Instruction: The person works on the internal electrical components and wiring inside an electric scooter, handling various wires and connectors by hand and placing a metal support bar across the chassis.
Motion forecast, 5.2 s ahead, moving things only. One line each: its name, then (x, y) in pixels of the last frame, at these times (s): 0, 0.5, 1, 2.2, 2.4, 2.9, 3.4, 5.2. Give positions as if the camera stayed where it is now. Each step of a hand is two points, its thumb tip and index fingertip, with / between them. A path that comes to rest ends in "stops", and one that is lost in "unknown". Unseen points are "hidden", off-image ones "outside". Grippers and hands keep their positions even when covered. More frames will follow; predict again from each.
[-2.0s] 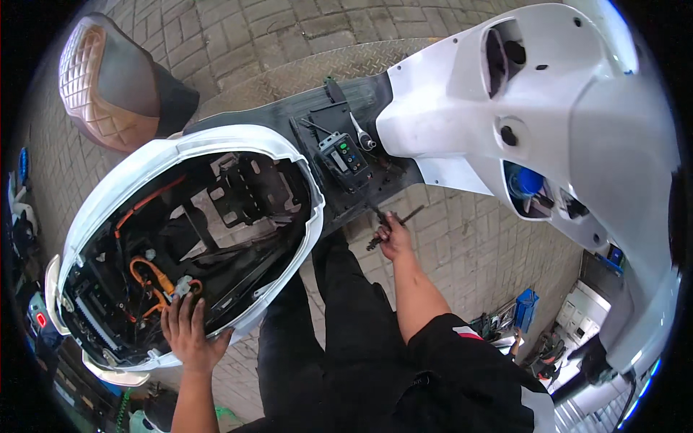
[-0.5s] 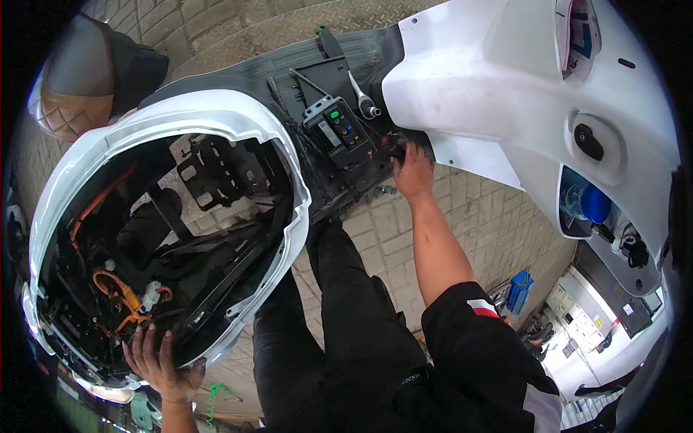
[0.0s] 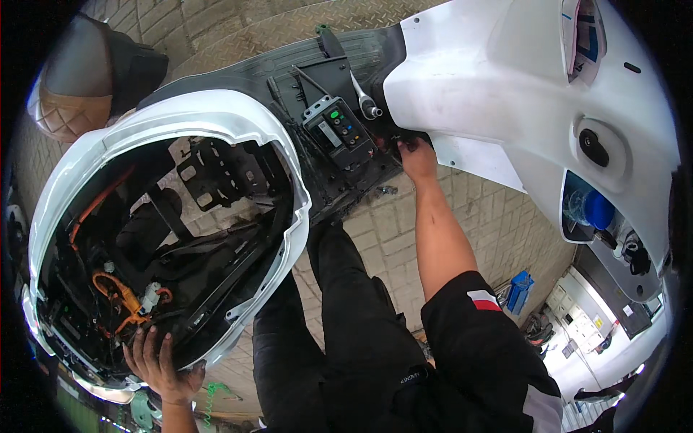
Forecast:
black wrapped wiring harness: hidden hidden (110, 349) (110, 349) (106, 336) (133, 352) (133, 345) (109, 352)
left hand: (196, 360)/(162, 334) (209, 358)/(175, 331) (218, 354)/(182, 329) (154, 357)/(126, 338) (128, 351)/(113, 336) (136, 358)/(135, 358) (135, 349)/(125, 348) (114, 338)/(99, 318)
right hand: (400, 143)/(407, 140) (404, 137)/(412, 133) (410, 130)/(421, 128) (138, 246)/(131, 225) (91, 308)/(87, 297) (127, 284)/(121, 273) (128, 280)/(122, 268) (131, 277)/(122, 265)

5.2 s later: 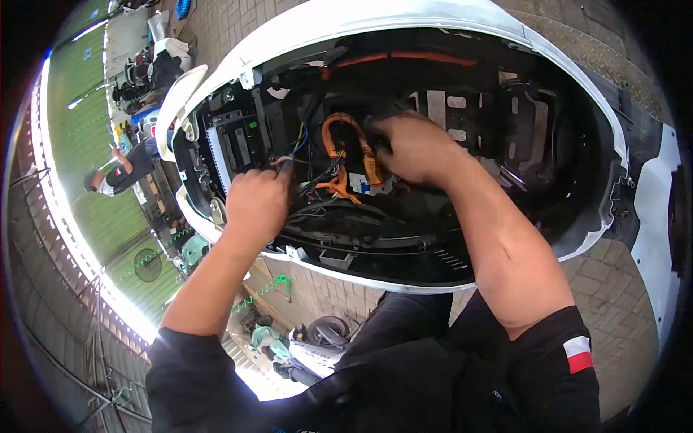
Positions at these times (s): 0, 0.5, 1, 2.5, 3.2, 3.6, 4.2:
orange and red power lead with metal terminal: (322, 186) (313, 186) (327, 189) (308, 180) (302, 183) (293, 191) hidden
left hand: (289, 190)/(287, 160) (321, 206)/(297, 173) (328, 222)/(311, 194) (295, 204)/(295, 192) (287, 197)/(284, 187) (282, 197)/(279, 196) (300, 196)/(297, 189)
right hand: (384, 151)/(373, 131) (385, 155)/(375, 133) (384, 155)/(377, 140) (309, 191)/(321, 178) (297, 200)/(315, 188) (288, 210)/(306, 197) (315, 204)/(325, 197)

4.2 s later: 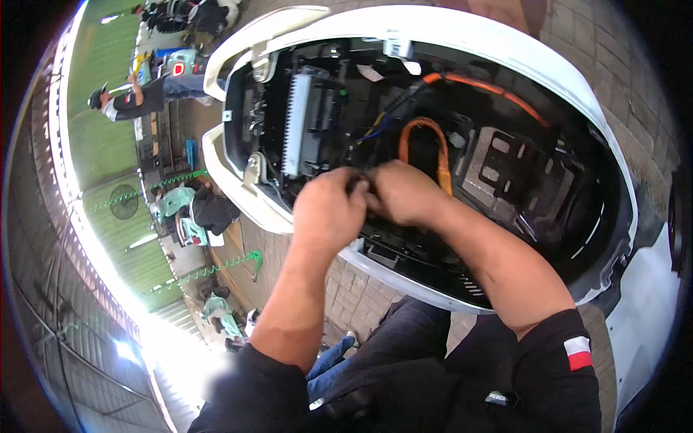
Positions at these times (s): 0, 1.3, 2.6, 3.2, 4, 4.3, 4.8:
left hand: (362, 183)/(356, 175) (355, 181)/(352, 152) (353, 185)/(351, 150) (356, 185)/(356, 148) (357, 180)/(355, 145) (350, 174)/(347, 145) (341, 168)/(338, 140)
right hand: (367, 196)/(375, 192) (359, 197)/(373, 199) (369, 185)/(373, 173) (373, 184)/(373, 171) (374, 176)/(368, 165) (377, 176)/(370, 162) (366, 173)/(360, 162)

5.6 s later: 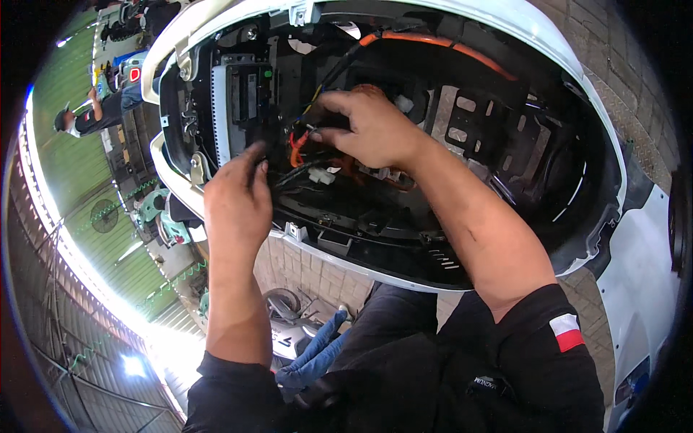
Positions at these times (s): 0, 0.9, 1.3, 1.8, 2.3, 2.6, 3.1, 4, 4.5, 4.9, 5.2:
orange and red power lead with metal terminal: (297, 152) (303, 167) (301, 171) (304, 173) (296, 174) (291, 179) (284, 174) (273, 175) stops
left hand: (261, 165)/(260, 144) (290, 160)/(291, 152) (287, 156)/(291, 155) (286, 169)/(296, 156) (299, 184)/(291, 174) (292, 190)/(284, 180) (254, 169)/(224, 175) (264, 184)/(252, 181) (264, 178)/(245, 189) (263, 178)/(246, 186) (264, 189)/(254, 180)
right hand: (321, 140)/(318, 121) (316, 148)/(321, 138) (307, 154)/(309, 140) (311, 157)/(315, 141) (304, 162)/(297, 144) (299, 171)/(290, 154) (289, 155)/(289, 140) (275, 154)/(284, 145) stops

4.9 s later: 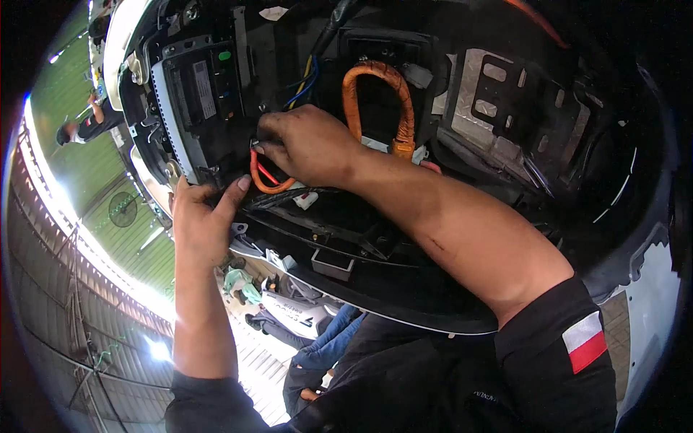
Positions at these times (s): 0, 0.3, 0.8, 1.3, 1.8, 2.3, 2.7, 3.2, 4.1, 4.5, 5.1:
orange and red power lead with metal terminal: (259, 176) (257, 175) (262, 174) (255, 164) (252, 161) (254, 161) (269, 168) (279, 166) (296, 161) (295, 163) (269, 159)
left hand: (245, 182)/(231, 191) (248, 196)/(238, 183) (252, 204)/(239, 180) (282, 189)/(269, 170) (281, 181)/(265, 166) (285, 184)/(268, 167) (254, 229)/(243, 198) (246, 217)/(202, 166) (251, 203)/(225, 153) (251, 206)/(228, 155) (232, 198)/(211, 149)
right hand: (260, 149)/(269, 138) (261, 149)/(271, 140) (262, 150)/(269, 141) (264, 151)/(268, 142) (263, 147)/(266, 137) (263, 147)/(271, 140) (268, 145)/(279, 138) (274, 141)/(288, 137) (288, 136)/(301, 127) (289, 139)/(297, 127) (269, 142)/(278, 133)

